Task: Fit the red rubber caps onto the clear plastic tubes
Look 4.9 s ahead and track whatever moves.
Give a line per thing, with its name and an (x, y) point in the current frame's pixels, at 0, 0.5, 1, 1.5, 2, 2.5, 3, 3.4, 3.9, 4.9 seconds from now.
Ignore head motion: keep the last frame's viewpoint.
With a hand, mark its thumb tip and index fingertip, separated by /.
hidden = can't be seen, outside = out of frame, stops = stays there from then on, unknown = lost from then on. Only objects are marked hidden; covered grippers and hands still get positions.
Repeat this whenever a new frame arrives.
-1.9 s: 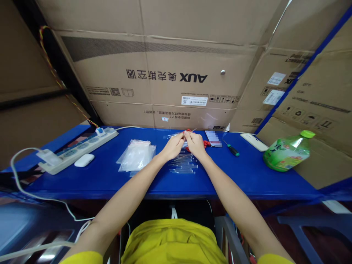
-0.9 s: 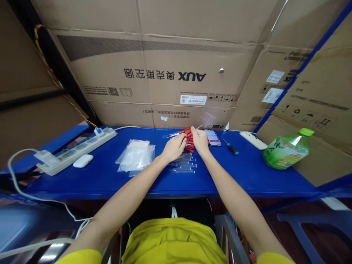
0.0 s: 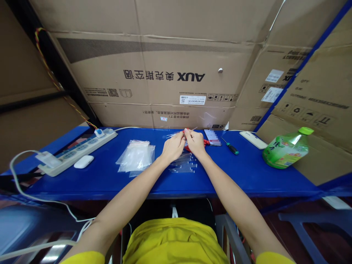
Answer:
clear dropper tube with red cap: (191, 131) (190, 131) (189, 131) (191, 130) (193, 131) (194, 144) (196, 128) (189, 131) hidden hidden
left hand: (185, 138)/(186, 137) (184, 137)/(182, 136) (182, 139)/(182, 137) (182, 139)/(186, 139) (189, 141)/(188, 147) (191, 148)/(190, 152) (185, 136)/(186, 142) (185, 140)/(184, 143) (180, 145)/(177, 145) (188, 138)/(183, 143)
right hand: (185, 129)/(185, 140) (187, 128)/(185, 140) (185, 130)/(186, 143) (188, 127)/(188, 140) (189, 124)/(195, 137) (184, 137)/(195, 143) (191, 125)/(193, 137) (184, 131)/(188, 137) unknown

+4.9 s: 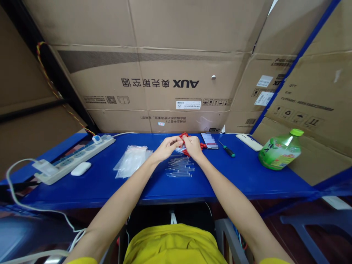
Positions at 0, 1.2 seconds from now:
left hand: (184, 142)/(180, 147) (173, 133)/(173, 135)
right hand: (182, 135)/(186, 148) (186, 137)/(187, 141)

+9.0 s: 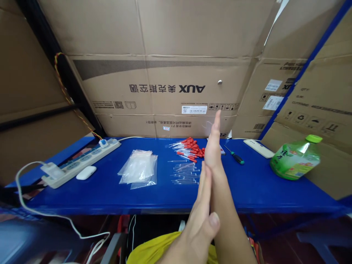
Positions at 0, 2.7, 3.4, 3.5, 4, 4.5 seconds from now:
left hand: (222, 220)/(212, 190) (189, 131)/(191, 132) (174, 137)/(175, 136) (176, 136)/(177, 135) (185, 137)/(185, 143) (185, 138)/(186, 143)
right hand: (212, 131)/(217, 112) (184, 132)/(177, 129) (183, 154)/(184, 153) (183, 151)/(183, 149) (187, 137)/(188, 137) (188, 137)/(187, 140)

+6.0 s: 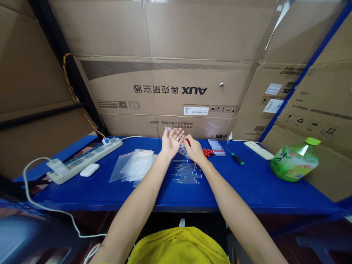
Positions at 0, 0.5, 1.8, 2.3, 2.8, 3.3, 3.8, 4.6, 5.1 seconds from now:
clear dropper tube with red cap: (185, 141) (180, 143) (178, 143) (175, 144) (184, 139) (189, 142) stops
left hand: (167, 124)/(176, 133) (160, 125)/(164, 139) (163, 126)/(164, 136) (159, 127)/(159, 136) (172, 125)/(172, 132) (186, 144)/(186, 146) (187, 146)/(186, 148) (189, 141)/(184, 146) (188, 144)/(185, 150)
right hand: (185, 141)/(183, 141) (180, 144)/(180, 147) (179, 144)/(180, 149) (177, 146)/(179, 152) (185, 140)/(184, 142) (189, 144)/(188, 144) (189, 146)/(188, 146) (188, 145)/(187, 138) (188, 146)/(188, 145)

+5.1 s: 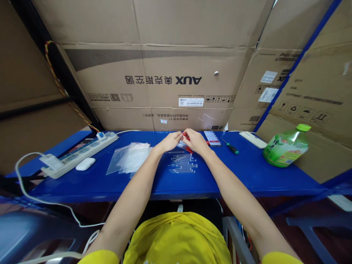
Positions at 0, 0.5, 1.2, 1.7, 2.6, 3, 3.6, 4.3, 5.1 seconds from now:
clear dropper tube with red cap: (184, 135) (184, 134) (182, 136) (182, 135) (187, 132) (190, 127) (202, 122) hidden hidden
left hand: (183, 135)/(181, 141) (185, 135)/(181, 141) (181, 136)/(175, 139) (185, 133)/(179, 139) (188, 131)/(183, 138) (191, 126)/(190, 133) (181, 132)/(179, 138) (181, 151)/(182, 150) (184, 150)/(186, 148)
right hand: (184, 137)/(183, 136) (186, 135)/(183, 136) (182, 137)/(181, 136) (184, 136)/(183, 137) (188, 129)/(190, 136) (191, 124)/(192, 132) (202, 125)/(202, 126) (192, 142)/(193, 143) (204, 137)/(207, 139)

